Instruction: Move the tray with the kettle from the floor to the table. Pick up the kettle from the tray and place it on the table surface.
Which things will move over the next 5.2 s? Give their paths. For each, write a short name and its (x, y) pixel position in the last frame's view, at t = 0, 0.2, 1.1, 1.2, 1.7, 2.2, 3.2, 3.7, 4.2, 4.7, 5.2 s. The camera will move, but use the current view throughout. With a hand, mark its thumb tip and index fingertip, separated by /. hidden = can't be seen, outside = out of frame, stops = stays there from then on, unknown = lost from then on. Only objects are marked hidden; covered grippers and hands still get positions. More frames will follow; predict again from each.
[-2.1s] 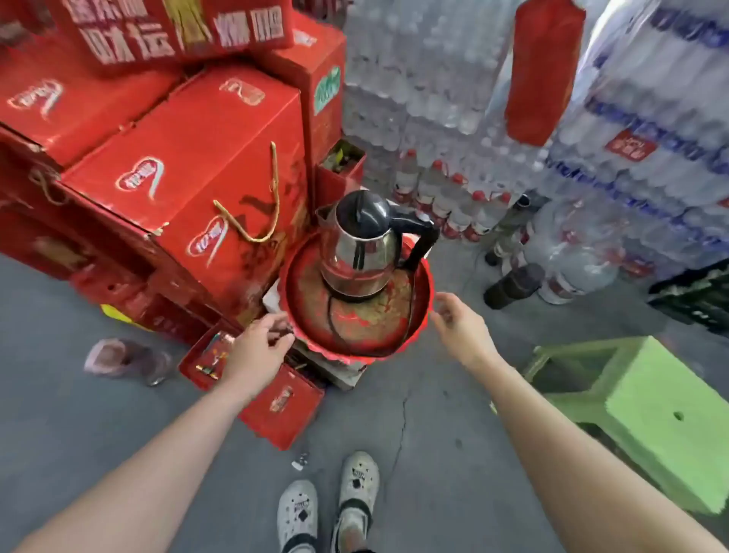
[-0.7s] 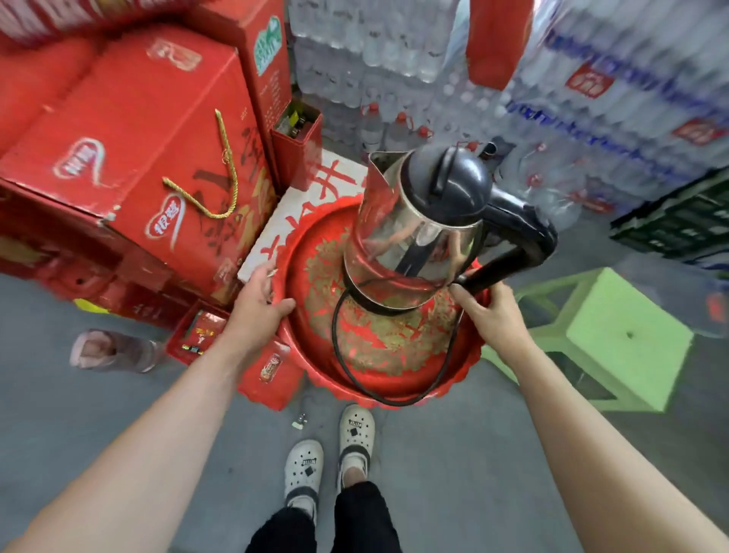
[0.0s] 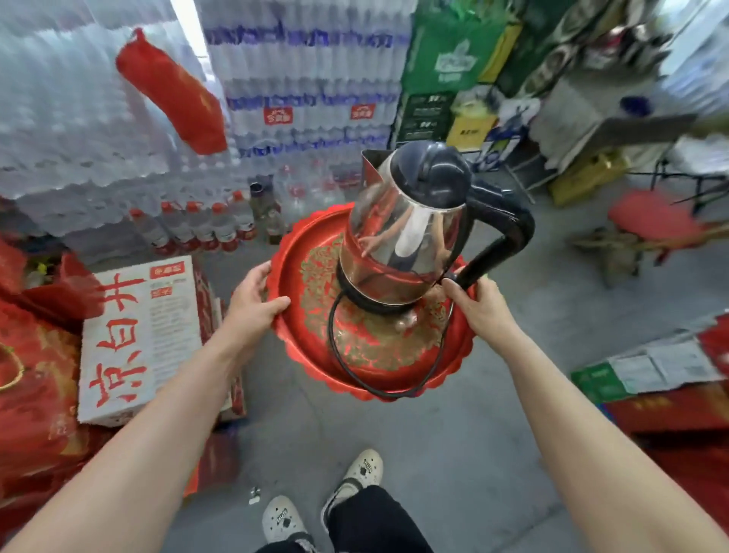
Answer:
round red tray: (374, 302) (456, 275) (647, 161) (659, 153) (693, 112) (705, 80) (620, 66) (607, 77) (615, 78) stops
steel electric kettle with black handle: (406, 230) (500, 206) (710, 108) (718, 101) outside outside (631, 42) (616, 57) (628, 47) (630, 44) (645, 34)
black kettle base with cord: (379, 302) (461, 276) (652, 161) (663, 154) (696, 115) (708, 82) (621, 68) (619, 70) stops
left hand: (287, 307)/(278, 267) (370, 267)/(366, 231) (584, 141)/(584, 121) (599, 133)/(597, 114) (642, 101)/(639, 87) (666, 72)/(663, 61) (596, 64)/(587, 58) (586, 76)/(577, 69) (619, 63)/(605, 50) (624, 61)/(612, 47) (641, 51)/(626, 37)
right hand: (445, 279)/(448, 284) (529, 261)/(529, 264) (716, 155)/(714, 168) (724, 148)/(723, 158) outside outside (641, 58)/(640, 61) (627, 69)/(625, 74) (639, 57)/(640, 54) (642, 53)/(643, 49) (657, 47)/(658, 41)

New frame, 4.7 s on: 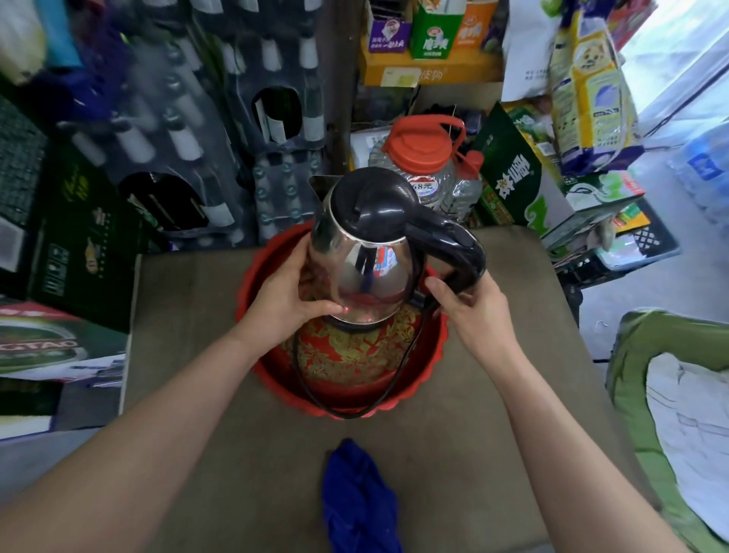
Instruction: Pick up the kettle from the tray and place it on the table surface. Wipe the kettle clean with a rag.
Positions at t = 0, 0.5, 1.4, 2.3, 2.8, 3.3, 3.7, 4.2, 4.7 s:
steel electric kettle with black handle: (366, 249) (310, 304) (193, 504) outside outside outside outside outside outside
blue rag: (359, 499) (359, 499) (359, 499) (379, 483) outside outside outside outside outside
left hand: (346, 312)/(323, 233) (278, 400)/(253, 277) outside/(132, 492) outside/(98, 507) outside outside outside outside outside
right hand: (429, 281)/(440, 263) (401, 353)/(416, 319) (296, 511)/(311, 481) (349, 448)/(352, 417) outside outside outside/(284, 552) outside/(312, 530) outside

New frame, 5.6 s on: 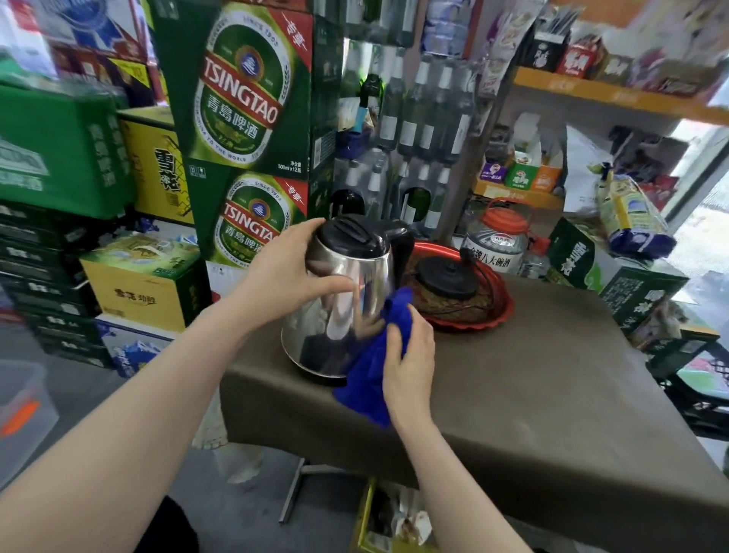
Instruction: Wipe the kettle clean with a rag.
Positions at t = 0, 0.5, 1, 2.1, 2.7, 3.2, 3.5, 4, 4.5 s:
steel electric kettle with black handle: (339, 299) (335, 300) (336, 295) (322, 288) (314, 291) (321, 290) (319, 289) (319, 290) (331, 285)
blue rag: (376, 365) (381, 352) (374, 367) (375, 263) (368, 285) (377, 297) (354, 262) (367, 285) (384, 282)
left hand: (360, 287)/(333, 218) (345, 287)/(324, 221) (346, 286)/(324, 218) (356, 284)/(320, 215) (355, 281)/(322, 217) (357, 280)/(325, 215) (348, 276)/(326, 216) (353, 282)/(327, 215) (332, 276)/(333, 215)
right hand: (391, 330)/(397, 306) (388, 336)/(389, 315) (395, 320)/(395, 297) (380, 251)/(363, 223) (378, 269)/(363, 250) (392, 285)/(370, 245) (347, 250)/(333, 225) (374, 239)/(366, 219) (391, 255)/(390, 232)

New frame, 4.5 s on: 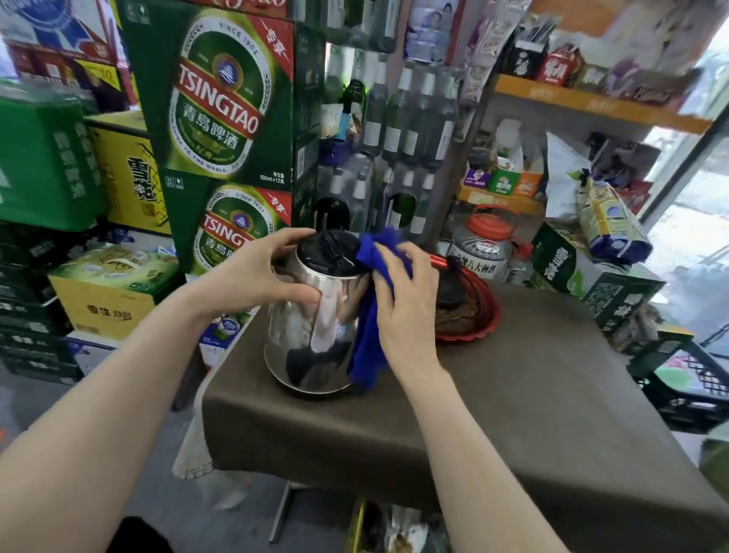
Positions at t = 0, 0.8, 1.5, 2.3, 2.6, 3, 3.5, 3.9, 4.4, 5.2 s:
steel electric kettle with black handle: (320, 314) (331, 326) (331, 326) (331, 326) (331, 326) (331, 326) (331, 326) (331, 326) (331, 326) (337, 321)
blue rag: (374, 302) (393, 343) (390, 328) (412, 367) (439, 356) (422, 394) (430, 356) (451, 360) (437, 379) (377, 253)
left hand: (320, 301)/(320, 235) (374, 284)/(382, 278) (343, 239)/(350, 242) (388, 319)/(388, 328) (393, 330)/(383, 321) (385, 360)/(379, 357) (425, 259)/(442, 278) (446, 339)/(438, 316) (428, 353)/(407, 317) (357, 314)/(352, 245)
right hand: (380, 275)/(378, 250) (407, 313)/(397, 278) (471, 298)/(469, 302) (502, 319)/(494, 309) (515, 291)/(493, 287) (517, 332)/(510, 330) (436, 282)/(437, 278) (470, 275)/(462, 261) (453, 322)/(451, 295) (377, 285)/(376, 246)

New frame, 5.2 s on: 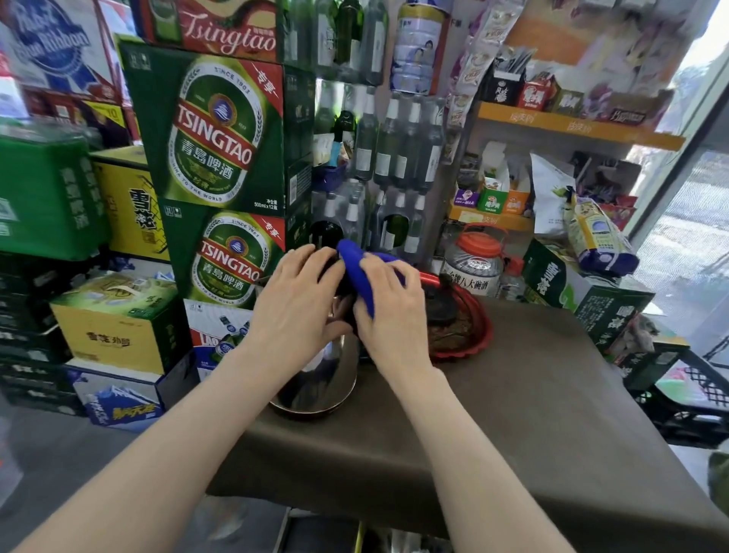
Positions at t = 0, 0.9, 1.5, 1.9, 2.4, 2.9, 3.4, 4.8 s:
steel electric kettle with black handle: (319, 340) (314, 328) (314, 341) (314, 340) (301, 335) (307, 337) (294, 341) (314, 332)
blue rag: (362, 274) (370, 380) (348, 302) (362, 333) (337, 276) (330, 333) (354, 322) (351, 376)
left hand: (344, 333)/(337, 266) (304, 309)/(314, 314) (329, 323)/(320, 280) (298, 310)/(302, 268) (298, 306)/(301, 264) (286, 313)/(285, 274) (294, 317)/(291, 278) (305, 290)/(310, 247)
right hand: (363, 304)/(361, 266) (373, 353)/(371, 333) (348, 335)/(342, 292) (370, 326)/(369, 295) (335, 263)/(328, 242) (338, 358)/(324, 332) (356, 312)/(364, 279) (366, 353)/(381, 329)

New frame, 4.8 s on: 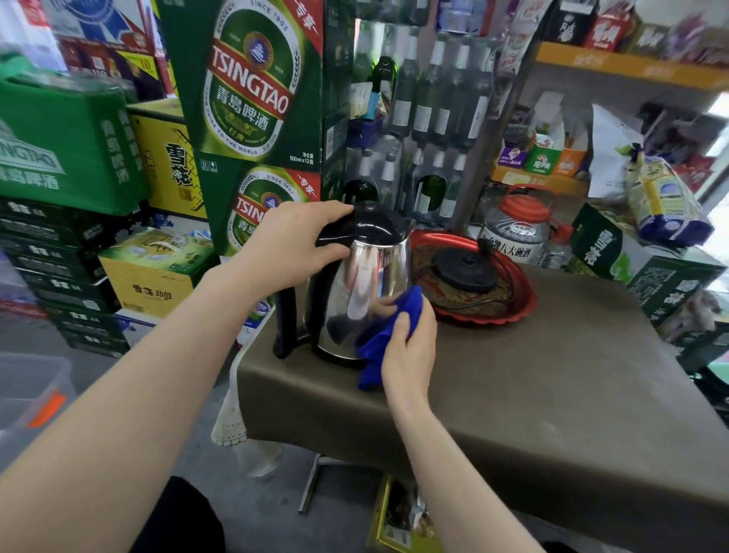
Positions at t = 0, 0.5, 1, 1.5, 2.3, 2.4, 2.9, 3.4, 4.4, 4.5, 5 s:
blue rag: (390, 336) (392, 301) (395, 248) (392, 234) (377, 255) (360, 271) (413, 288) (462, 281) (441, 349) (436, 321) (418, 312)
left hand: (348, 244)/(353, 199) (329, 245)/(345, 202) (333, 244)/(346, 201) (336, 245)/(347, 198) (365, 316)/(357, 303) (367, 315)/(364, 297) (337, 251)/(384, 197) (415, 291)/(409, 239) (398, 257)/(377, 194) (389, 262)/(377, 196) (396, 260)/(366, 202)
right hand: (406, 313)/(422, 291) (404, 290)/(416, 262) (402, 221)/(397, 204) (394, 209)/(385, 199) (382, 241)/(363, 234) (375, 280)/(358, 265) (419, 265)/(403, 243) (465, 239)/(448, 224) (452, 319)/(465, 311) (437, 299)/(453, 282) (435, 284)/(437, 267)

